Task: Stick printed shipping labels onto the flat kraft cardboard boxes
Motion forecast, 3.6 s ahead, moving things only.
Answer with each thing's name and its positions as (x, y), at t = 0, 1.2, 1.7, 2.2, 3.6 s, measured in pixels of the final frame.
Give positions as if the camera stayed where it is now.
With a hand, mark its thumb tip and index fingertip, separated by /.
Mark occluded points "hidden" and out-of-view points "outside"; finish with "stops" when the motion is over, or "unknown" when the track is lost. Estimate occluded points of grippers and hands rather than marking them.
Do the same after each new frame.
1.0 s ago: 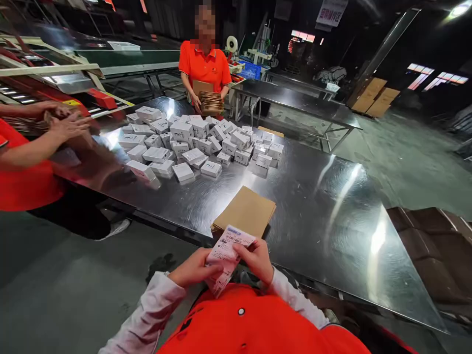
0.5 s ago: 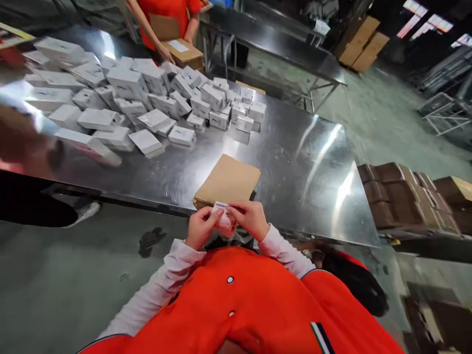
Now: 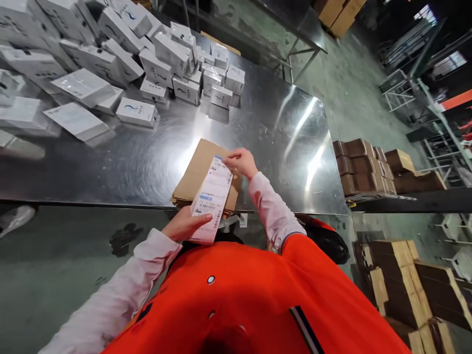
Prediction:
strip of printed shipping labels: (211, 200) (199, 174) (201, 182) (204, 205) (212, 188)
flat kraft cardboard box: (203, 175) (203, 175) (216, 175) (268, 186) (268, 174)
left hand: (215, 216)/(214, 211) (193, 166)/(196, 163) (193, 169)/(192, 158) (201, 199)/(199, 200) (222, 199)/(219, 194)
right hand: (222, 161)/(225, 162) (242, 176)/(243, 169) (228, 178)/(233, 171) (266, 187)/(269, 177) (209, 148)/(212, 146)

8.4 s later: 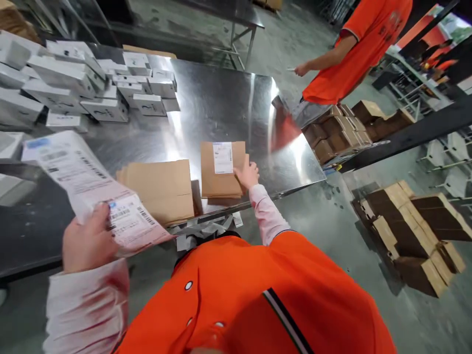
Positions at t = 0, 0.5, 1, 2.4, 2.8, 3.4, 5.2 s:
strip of printed shipping labels: hidden (166, 221) (159, 212) (128, 203) (150, 206) (157, 222) (107, 184)
flat kraft cardboard box: (160, 191) (160, 191) (160, 191) (175, 190) (221, 174) (221, 174) hidden
flat kraft cardboard box: hidden hidden hidden hidden (56, 206) (56, 206) (225, 172)
right hand: (230, 169)/(241, 154) (162, 218)/(162, 207) (151, 168)/(155, 167) (189, 189)/(193, 178) (183, 197)/(188, 191) (153, 206)/(155, 207) (220, 175)/(233, 165)

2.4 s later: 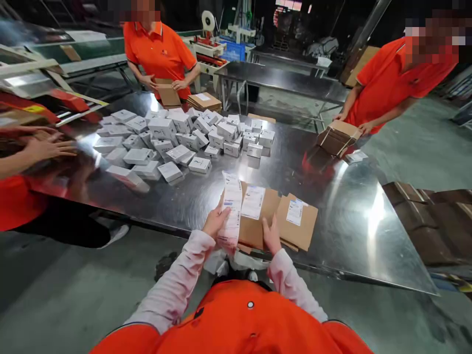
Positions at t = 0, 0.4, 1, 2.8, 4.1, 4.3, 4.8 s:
strip of printed shipping labels: (230, 211) (247, 222) (241, 235) (230, 195) (237, 225) (232, 246) (223, 224)
flat kraft cardboard box: (254, 214) (297, 218) (297, 218) hidden hidden hidden hidden
flat kraft cardboard box: hidden (234, 206) (234, 206) (300, 217) stops
left hand: (235, 209)/(234, 212) (240, 230)/(239, 224) (240, 224)/(235, 233) (232, 218)/(228, 212) (240, 247)/(239, 243) (233, 271)/(230, 269) (223, 211)/(221, 210)
right hand: (266, 219)/(269, 210) (264, 225)/(266, 221) (243, 222)/(243, 223) (294, 218)/(308, 213) (244, 190)/(247, 191) (240, 194)/(244, 184) (252, 212)/(261, 202)

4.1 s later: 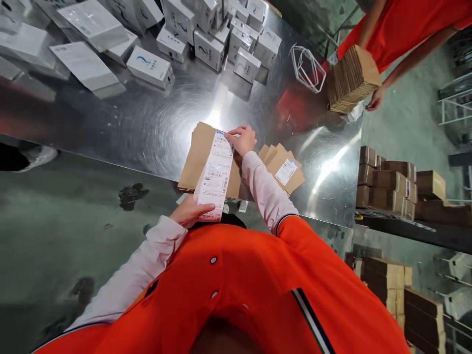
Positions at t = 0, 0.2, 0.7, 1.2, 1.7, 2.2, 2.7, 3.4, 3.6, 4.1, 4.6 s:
strip of printed shipping labels: (215, 178) (207, 200) (195, 175) (202, 166) (226, 205) (221, 192) (218, 183) (213, 156) (208, 137) (224, 199) (219, 198)
flat kraft cardboard box: (205, 161) (205, 161) (222, 165) (280, 169) (303, 178) stops
flat kraft cardboard box: hidden hidden hidden (221, 165) (221, 165) (221, 165) (221, 165) (228, 168) (255, 157) (282, 175) (282, 175)
left hand: (219, 207)/(216, 200) (208, 227)/(205, 221) (195, 159)/(193, 157) (217, 183)/(200, 154) (224, 201)/(218, 193) (230, 193)/(223, 188) (217, 213)/(214, 207) (206, 161)/(202, 155) (212, 163)/(209, 159) (221, 199)/(217, 191) (222, 188)/(214, 189)
right hand: (227, 133)/(230, 134) (219, 138)/(226, 124) (235, 164)/(246, 152) (287, 177)/(293, 176) (221, 204)/(223, 195) (224, 172)/(225, 171) (232, 138)/(239, 128) (235, 180)/(246, 172) (274, 179)/(280, 169) (214, 209)/(212, 199) (223, 181)/(223, 185)

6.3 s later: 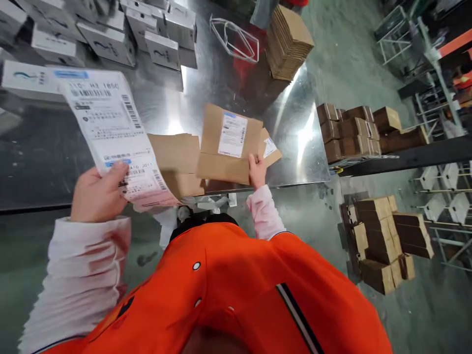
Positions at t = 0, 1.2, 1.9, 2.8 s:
strip of printed shipping labels: (118, 138) (171, 179) (135, 224) hidden
flat kraft cardboard box: (176, 164) (176, 164) (176, 164) (241, 155)
left hand: (130, 163)/(130, 159) (178, 195)/(178, 190) (149, 245)/(145, 243) unknown
right hand: (247, 151)/(249, 149) (165, 141)/(168, 140) (148, 169)/(147, 148) (253, 162)/(262, 156)

